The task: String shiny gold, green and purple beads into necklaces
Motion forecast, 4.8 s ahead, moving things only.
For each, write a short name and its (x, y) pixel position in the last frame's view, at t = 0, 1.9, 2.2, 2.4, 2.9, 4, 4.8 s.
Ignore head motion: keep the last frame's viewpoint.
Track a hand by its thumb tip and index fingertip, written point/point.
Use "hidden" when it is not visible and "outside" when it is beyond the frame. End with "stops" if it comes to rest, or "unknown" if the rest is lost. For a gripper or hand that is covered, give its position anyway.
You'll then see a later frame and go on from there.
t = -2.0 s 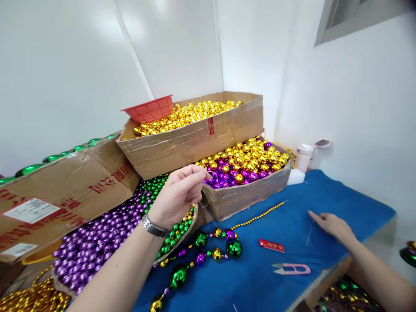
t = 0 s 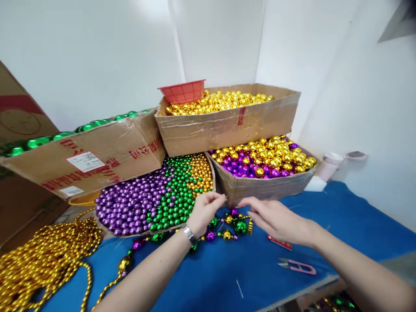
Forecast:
gold, green and purple bead necklace: (213, 229) hidden hidden (173, 276) (188, 275) (170, 264) (171, 261)
long white thread: hidden (307, 86) (310, 96) (288, 135) (235, 230) (277, 213) (277, 213)
left hand: (228, 197)/(226, 204) (279, 140)/(270, 147) (266, 188)/(258, 195) (254, 227)/(249, 232) (274, 267)/(269, 272) (237, 240)/(237, 214) (229, 230)/(225, 201)

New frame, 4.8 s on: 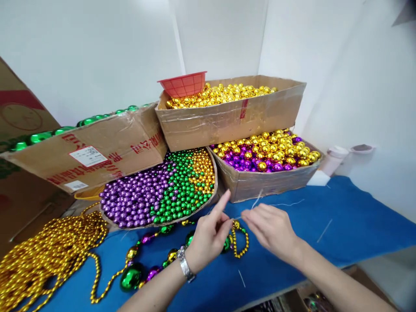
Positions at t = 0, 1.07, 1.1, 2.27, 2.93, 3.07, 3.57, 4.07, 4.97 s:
gold, green and purple bead necklace: (174, 250) (211, 239) (213, 239) (220, 228) (194, 204) (190, 187) (195, 252) (210, 257) (202, 260)
left hand: (231, 222)/(227, 194) (214, 221)/(217, 219) (211, 220)/(214, 220) (212, 210)/(212, 222) (173, 49)/(195, 87) (101, 13)/(173, 40) (188, 140)/(181, 158) (229, 182)/(228, 198) (230, 207)/(224, 216)
right hand: (244, 226)/(241, 228) (238, 223)/(237, 234) (239, 223)/(237, 233) (251, 204)/(252, 212) (273, 72)/(266, 124) (335, 10)/(276, 88) unknown

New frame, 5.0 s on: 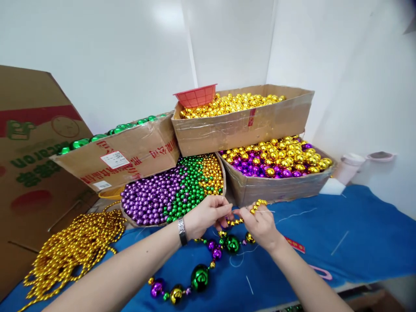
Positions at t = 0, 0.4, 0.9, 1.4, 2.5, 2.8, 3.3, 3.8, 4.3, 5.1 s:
gold, green and purple bead necklace: (211, 256) (212, 254) (202, 259) (202, 263) (198, 263) (199, 262) (206, 258) (200, 256) (203, 260) (204, 259)
left hand: (237, 208)/(232, 216) (237, 199)/(233, 210) (239, 217)/(236, 227) (214, 235)/(216, 245) (203, 231)/(204, 233) (202, 234)/(202, 234) (205, 242)/(211, 230) (180, 229)/(181, 242) (189, 229)/(189, 242) (193, 230)/(198, 238)
right hand: (240, 213)/(237, 210) (257, 219)/(253, 207) (240, 224)/(236, 230) (230, 228)/(227, 229) (212, 224)/(212, 229) (208, 225)/(208, 230) (211, 228)/(212, 237) (234, 210)/(232, 218) (229, 216)/(233, 225) (202, 218)/(194, 215)

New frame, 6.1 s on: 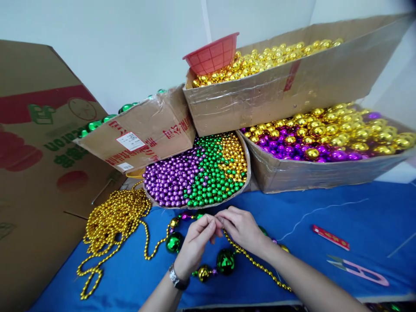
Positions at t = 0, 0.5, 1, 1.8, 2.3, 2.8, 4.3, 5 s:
gold, green and purple bead necklace: (226, 253) (223, 251) (230, 250) (262, 240) (266, 233) (255, 233) (244, 235) (237, 229)
pink thread snips: (359, 271) (359, 271) (359, 271) (359, 271) (352, 264) (346, 256) (312, 250) (316, 257)
red lighter: (331, 237) (331, 237) (331, 237) (331, 237) (331, 237) (331, 237) (331, 237) (309, 222)
left hand: (216, 221)/(221, 228) (210, 221)/(211, 230) (220, 225)/(221, 237) (275, 239)/(286, 224) (298, 233)/(309, 226) (281, 222)/(286, 205) (273, 231)/(280, 202) (280, 231)/(277, 197)
right hand: (221, 221)/(215, 223) (258, 199)/(249, 209) (253, 214)/(254, 216) (298, 181)/(292, 191) (331, 173)/(328, 189) (356, 261)/(348, 259) (318, 253)/(311, 245) (305, 224)/(299, 221)

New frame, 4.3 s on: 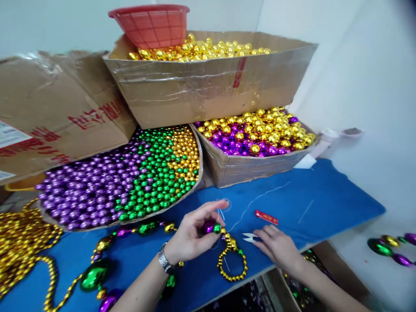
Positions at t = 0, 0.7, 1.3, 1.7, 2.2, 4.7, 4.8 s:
gold, green and purple bead necklace: (188, 251) (180, 246) (173, 248) (173, 249) (166, 273) hidden hidden
pink thread snips: (256, 238) (262, 247) stops
red lighter: (266, 218) (253, 217) (241, 215) (242, 216) hidden (265, 240) (265, 240)
short white thread offcut: (223, 208) (225, 210) (222, 212) (224, 213) (204, 186) hidden hidden
left hand: (221, 237)/(227, 204) (226, 235)/(225, 199) (227, 238)/(226, 200) (228, 237)/(228, 201) (215, 221)/(209, 172) unknown
right hand: (260, 241)/(256, 234) (248, 222)/(244, 219) (230, 216)/(236, 222) (230, 218)/(238, 222) (252, 224)/(251, 220) outside/(375, 283) outside/(251, 269)

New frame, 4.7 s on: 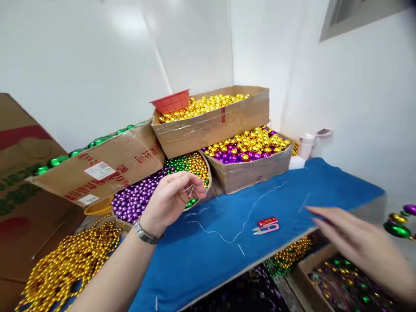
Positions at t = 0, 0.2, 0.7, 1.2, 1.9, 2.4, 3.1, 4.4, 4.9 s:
long white thread: (244, 225) (244, 225) (244, 225) (244, 225) (244, 225) (244, 225) (176, 232) (149, 212) (151, 221)
short white thread offcut: (190, 190) (196, 199) (208, 201) (194, 256) (185, 255) hidden hidden hidden hidden
long strand of small gold beads: (72, 264) (72, 264) (72, 264) (72, 264) (72, 264) (72, 264) (77, 272) (72, 270) (72, 271)
left hand: (193, 177)/(202, 182) (198, 188)/(207, 193) (205, 229)/(215, 229) (182, 251)/(185, 261) (176, 259)/(182, 265) (153, 261)/(153, 263) (163, 243)/(162, 246) (180, 235)/(180, 241) (177, 239)/(177, 244)
right hand: (305, 216)/(298, 204) (232, 215)/(222, 189) (214, 208)/(210, 211) (236, 249)/(234, 251) (190, 247)/(193, 255) (243, 256)/(247, 258) (208, 263)/(209, 267) (193, 233)/(190, 237) (191, 235)/(184, 234)

